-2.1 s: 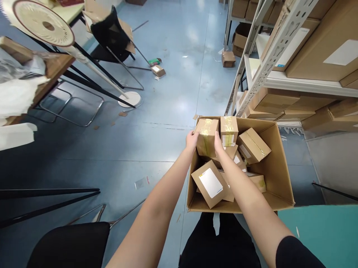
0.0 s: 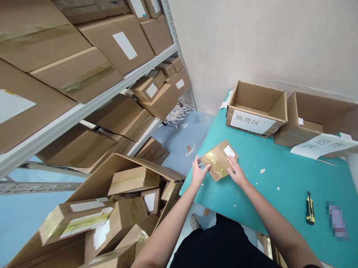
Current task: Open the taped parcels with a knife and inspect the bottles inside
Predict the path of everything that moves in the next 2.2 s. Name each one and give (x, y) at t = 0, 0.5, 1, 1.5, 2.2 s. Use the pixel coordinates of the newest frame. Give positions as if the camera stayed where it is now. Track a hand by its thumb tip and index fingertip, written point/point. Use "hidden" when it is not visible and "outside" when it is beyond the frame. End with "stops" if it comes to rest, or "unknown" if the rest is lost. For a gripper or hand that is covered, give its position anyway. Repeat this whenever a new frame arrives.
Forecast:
small cardboard parcel with yellow tape and white label: (219, 160) (219, 161) (217, 156) (217, 153) (216, 157)
left hand: (210, 164)/(198, 154) (207, 153)/(208, 158) (204, 157)/(205, 154) (204, 153)/(204, 152) (131, 224)/(143, 214)
right hand: (228, 169)/(226, 159) (223, 170)/(228, 161) (219, 168)/(226, 160) (220, 165)/(228, 156) (167, 207)/(170, 194)

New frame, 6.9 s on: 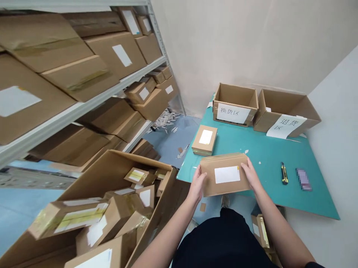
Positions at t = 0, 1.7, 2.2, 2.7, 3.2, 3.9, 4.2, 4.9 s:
larger taped cardboard parcel with white label: (225, 174) (224, 145) (226, 142) (225, 146) stops
small flat cardboard parcel with white labels: (100, 256) (100, 256) (100, 256) (100, 256) (100, 256) (100, 256) (102, 259) (109, 266)
left hand: (206, 172)/(204, 161) (222, 153)/(217, 153) (211, 166)/(208, 164) (137, 233)/(137, 224) outside outside unknown
right hand: (242, 163)/(244, 154) (233, 139)/(236, 136) (230, 143)/(232, 137) (170, 196)/(170, 187) (129, 225)/(134, 214) (114, 224)/(118, 220) (105, 230)/(109, 226) (104, 258)/(107, 248)

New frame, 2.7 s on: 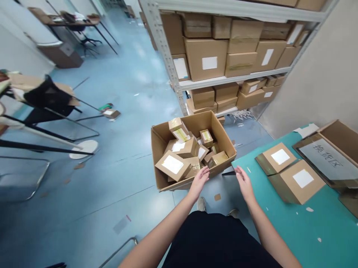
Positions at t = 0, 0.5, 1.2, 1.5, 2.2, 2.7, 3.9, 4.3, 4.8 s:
small flat cardboard parcel with white labels: (173, 165) (173, 165) (173, 165) (173, 166) (174, 169) (182, 154) (243, 183) (273, 225) (314, 238)
left hand: (209, 173)/(208, 167) (180, 171)/(180, 166) (169, 170)/(166, 168) unknown
right hand: (237, 173)/(236, 166) (207, 164)/(208, 159) (195, 153)/(195, 153) (190, 152)/(190, 151) (178, 164)/(179, 160) (190, 156)/(193, 149) (245, 196)/(255, 193) (274, 244)/(282, 242) (319, 257)/(319, 250)

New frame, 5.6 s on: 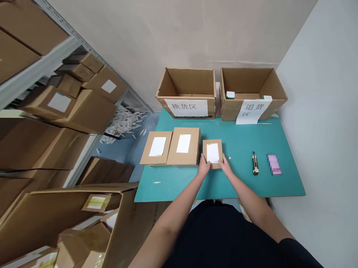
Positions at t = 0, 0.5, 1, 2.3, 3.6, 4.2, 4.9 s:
small flat cardboard parcel with white labels: (213, 153) (212, 152) (212, 153) (212, 153) (212, 153) (211, 153) (230, 155)
left hand: (209, 161)/(202, 152) (210, 161)/(203, 152) (213, 173)/(210, 164) (223, 171)/(219, 167) (208, 170)/(204, 170) (212, 164)/(210, 165) (220, 161)/(216, 156)
right hand: (218, 159)/(222, 151) (218, 159)/(222, 153) (236, 171)/(238, 164) (259, 169)/(259, 165) (222, 143)/(220, 138) (214, 146)/(214, 140) (241, 158)/(244, 154)

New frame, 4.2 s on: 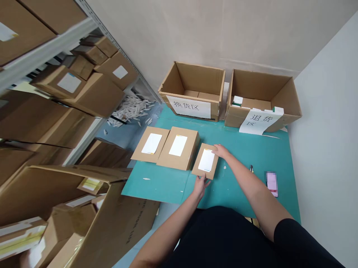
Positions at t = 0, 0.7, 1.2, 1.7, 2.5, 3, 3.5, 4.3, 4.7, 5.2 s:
small flat cardboard parcel with white labels: (206, 161) (226, 168) (227, 175) (226, 169) (227, 168) (226, 177) (228, 171) (227, 178) (226, 181) (228, 176)
left hand: (205, 172)/(203, 172) (214, 172)/(211, 165) (213, 170)/(210, 167) (212, 158)/(213, 157) (212, 158)/(212, 159) (213, 168)/(211, 166) (212, 166)/(211, 164) (209, 175)/(209, 170) (214, 171)/(213, 169) (213, 171)/(212, 168)
right hand: (212, 152)/(212, 146) (237, 173)/(241, 168) (240, 175)/(239, 174) (244, 163)/(239, 161) unknown

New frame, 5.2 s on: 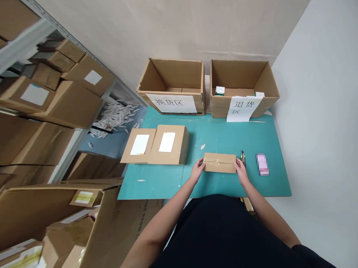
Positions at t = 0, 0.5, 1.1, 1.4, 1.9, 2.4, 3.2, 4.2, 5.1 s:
small flat cardboard parcel with white labels: (220, 163) (220, 162) (221, 161) (228, 164) (216, 162) (221, 163) (229, 163) (220, 162) (218, 161)
left hand: (206, 161)/(205, 158) (204, 161)/(205, 160) (206, 165)/(206, 161) (216, 171)/(212, 161) (207, 166)/(204, 158) (210, 166)/(209, 160) (216, 165)/(215, 160) (200, 164)/(201, 163) (206, 163)/(206, 158)
right hand: (235, 162)/(235, 158) (233, 163)/(234, 158) (231, 166)/(224, 160) (219, 169)/(222, 158) (226, 164)/(227, 153) (231, 166)/(229, 157) (247, 162)/(244, 160) (224, 169)/(224, 161) (224, 168)/(218, 161)

